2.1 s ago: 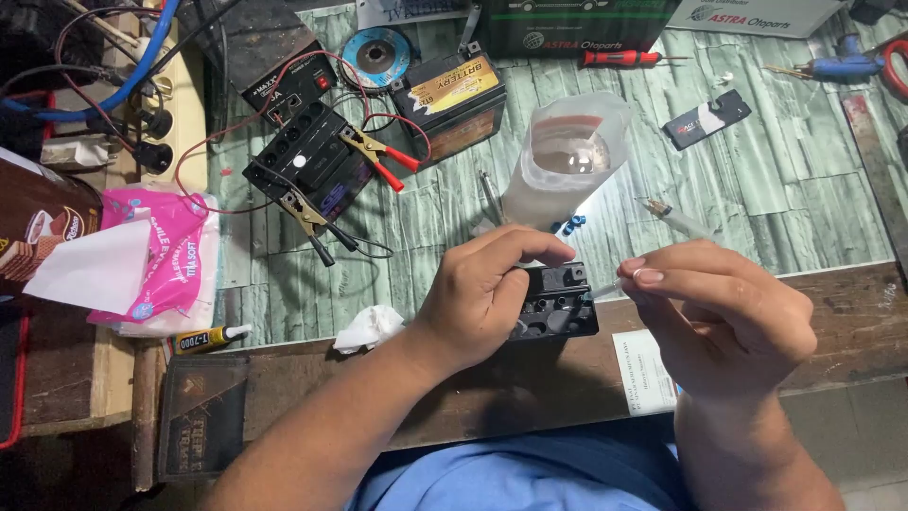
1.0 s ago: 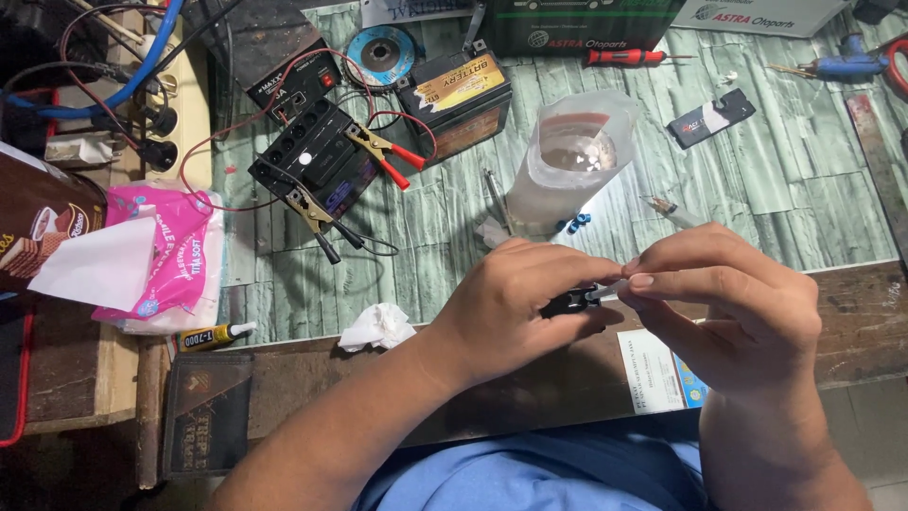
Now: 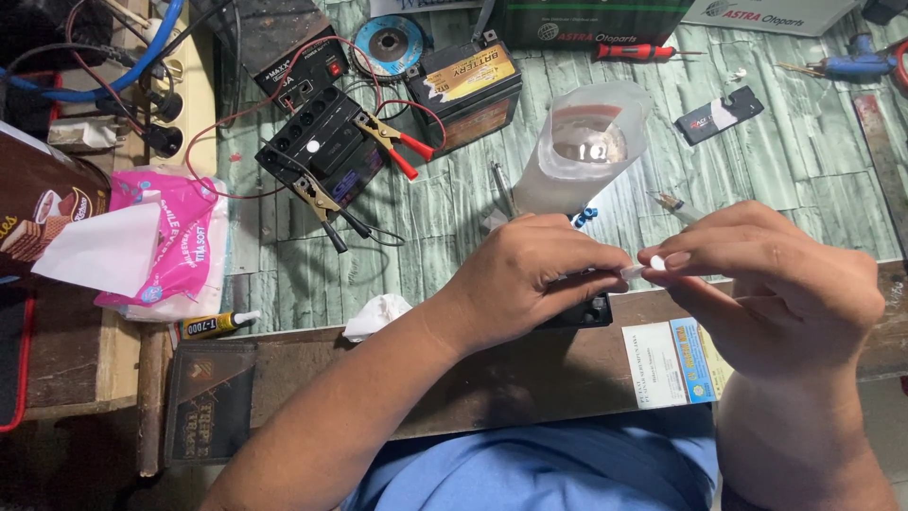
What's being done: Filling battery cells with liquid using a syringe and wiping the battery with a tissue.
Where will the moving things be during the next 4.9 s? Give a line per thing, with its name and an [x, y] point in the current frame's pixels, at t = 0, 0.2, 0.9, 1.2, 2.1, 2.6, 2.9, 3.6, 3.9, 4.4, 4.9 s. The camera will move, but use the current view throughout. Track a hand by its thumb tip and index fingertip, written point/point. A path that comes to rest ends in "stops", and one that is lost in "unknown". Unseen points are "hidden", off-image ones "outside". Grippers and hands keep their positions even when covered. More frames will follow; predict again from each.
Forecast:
right hand: [646, 273]/[672, 260] [647, 270]/[680, 255] [681, 256]/[710, 252] [676, 258]/[705, 257] [657, 254]/[676, 247] [632, 265]/[651, 261] [643, 263]/[662, 261] [665, 256]/[690, 261] [687, 252]/[710, 260] [698, 249]/[722, 256] [661, 259]/[673, 261]

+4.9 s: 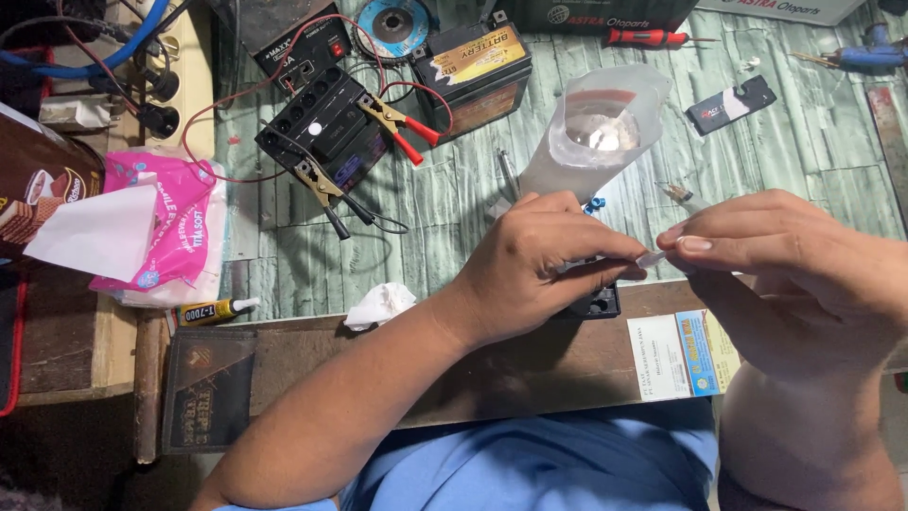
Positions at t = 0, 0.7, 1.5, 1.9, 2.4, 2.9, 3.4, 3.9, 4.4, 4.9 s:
thin syringe with blue needle hub: [647, 260] [648, 260] [651, 259] [649, 257] [653, 258] [655, 257] [652, 254] [654, 254] [677, 230] [786, 92]
left hand: [632, 270]/[645, 257] [632, 271]/[645, 259] [633, 273]/[646, 265] [633, 270]/[646, 261] [638, 274]/[649, 264] [638, 272]/[646, 263] [637, 269]/[647, 260] [639, 273]/[651, 257] [622, 249]/[637, 219] [525, 181]/[563, 155]
right hand: [677, 250]/[691, 251] [678, 245]/[691, 249] [706, 237]/[734, 245] [686, 239]/[711, 239] [699, 236]/[732, 247] [749, 234]/[773, 242] [741, 224]/[766, 243] [706, 248]/[757, 220] [671, 247]/[806, 137] [834, 34]/outside

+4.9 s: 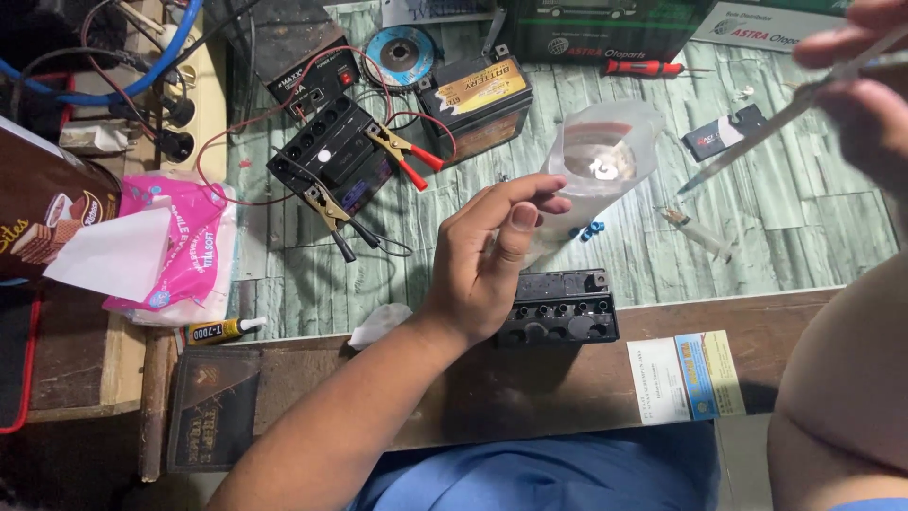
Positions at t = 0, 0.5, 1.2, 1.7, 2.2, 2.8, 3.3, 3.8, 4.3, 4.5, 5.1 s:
thin syringe with blue needle hub: [777, 122] [720, 50] [715, 66] [701, 64] [694, 65] [689, 66] [695, 63] [695, 60] [682, 72] [686, 71] [708, 88]
left hand: [524, 213]/[561, 186] [499, 192]/[526, 171] [501, 194]/[526, 178] [505, 194]/[527, 175] [500, 194]/[527, 174] stops
right hand: [821, 69]/[843, 20] [733, 33]/outside [723, 59]/outside [703, 56]/outside [696, 51]/outside [697, 63]/outside [711, 47]/outside [714, 38]/outside [703, 53]/outside [715, 46]/outside [742, 70]/[783, 13]

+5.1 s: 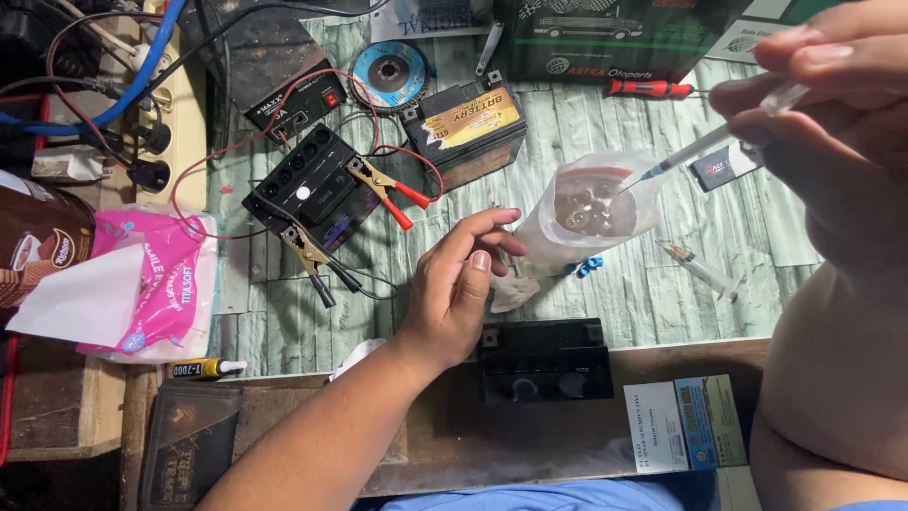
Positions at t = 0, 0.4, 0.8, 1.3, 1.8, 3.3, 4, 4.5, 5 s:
thin syringe with blue needle hub: [717, 138] [823, 247] [716, 339] [670, 369] [634, 357] [644, 358] stops
left hand: [483, 255]/[513, 218] [482, 266]/[521, 238] [513, 319]/[551, 303] [588, 373]/[608, 362] [608, 374]/[619, 357] [614, 369]/[632, 356] [622, 378]/[633, 362] [627, 382]/[634, 371] [627, 385]/[632, 367]
right hand: [756, 119]/[805, 65] outside [745, 323]/[815, 334] [684, 358]/[732, 359] [627, 371]/[666, 363] [635, 372]/[677, 358] [673, 362]/[723, 353] [699, 357]/[769, 362] [719, 333]/[791, 338]

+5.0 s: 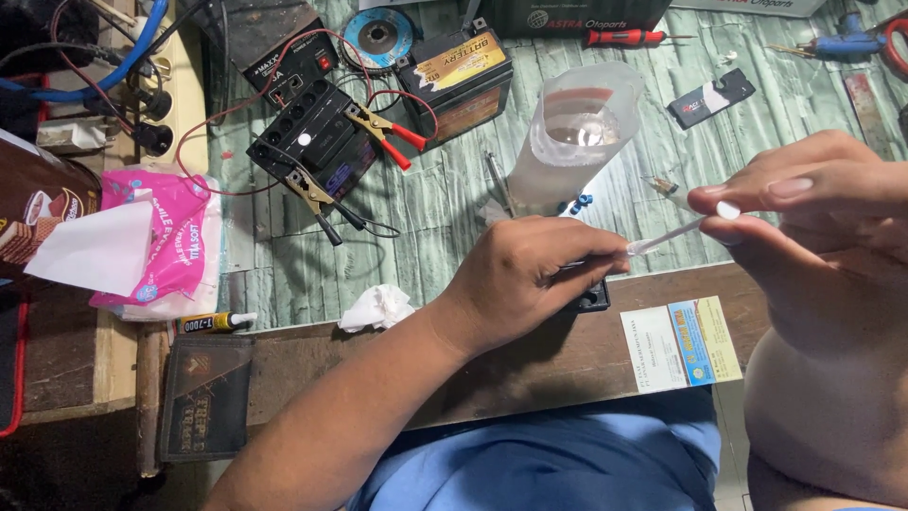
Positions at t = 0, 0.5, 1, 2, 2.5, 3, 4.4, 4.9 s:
thin syringe with blue needle hub: [638, 247] [640, 246] [636, 242] [694, 222] [779, 164] [729, 53] [720, 57] [712, 49]
left hand: [620, 269]/[623, 250] [620, 267]/[623, 254] [620, 267]/[625, 251] [552, 220]/[580, 200] [498, 193]/[536, 168] [504, 191]/[539, 172] [503, 188]/[543, 174] [491, 198]/[470, 127]
right hand: [700, 212]/[761, 195] [706, 212]/[768, 189] [704, 212]/[742, 198] [665, 234]/[815, 112] [799, 159]/[835, 124] [833, 8]/outside outside/[789, 6] outside

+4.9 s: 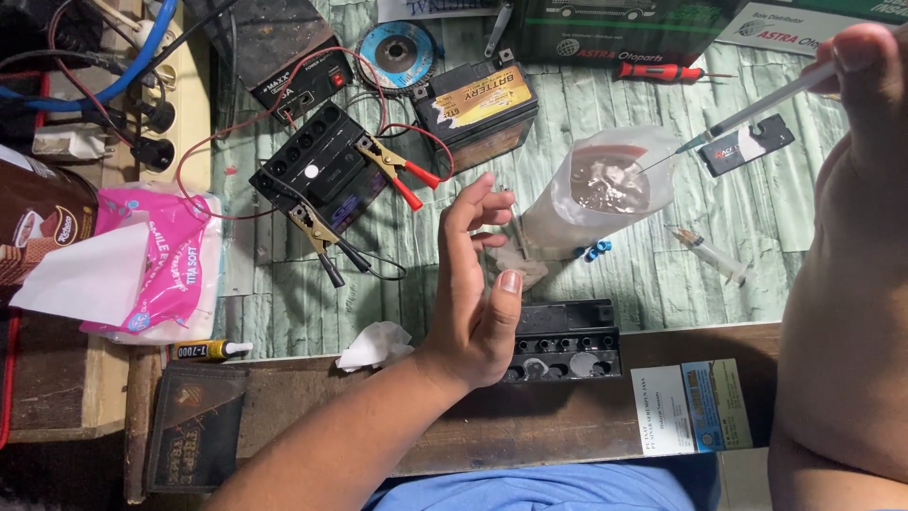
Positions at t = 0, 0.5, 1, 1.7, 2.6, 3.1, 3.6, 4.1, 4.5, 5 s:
thin syringe with blue needle hub: [759, 106] [763, 103] [845, 138] [779, 288] [635, 370] [668, 372] [718, 295] [674, 283] stops
crumpled white tissue: [516, 263] [516, 263] [515, 269] [536, 265] [662, 357] [561, 296] [487, 284] [499, 281] [501, 279] [492, 274]
wide syringe with brown tip: [712, 254] [712, 254] [712, 254] [712, 254] [712, 254] [712, 254] [712, 254] [712, 254] [723, 257] [746, 293]
left hand: [509, 274]/[490, 184] [503, 274]/[495, 200] [503, 265]/[513, 244] [510, 275]/[503, 276] [647, 379]/[620, 326] [565, 343]/[506, 272] [483, 293]/[495, 272] [494, 280]/[507, 260] [503, 289]/[511, 248] [495, 288]/[504, 263]
right hand: [870, 38]/[835, 57] [888, 38]/[870, 25] outside [778, 330]/[797, 293] [652, 396]/[656, 367] [687, 399]/[699, 373] [731, 311]/[719, 287] [753, 287]/[753, 255] [757, 284]/[759, 268] [757, 324]/[769, 304]

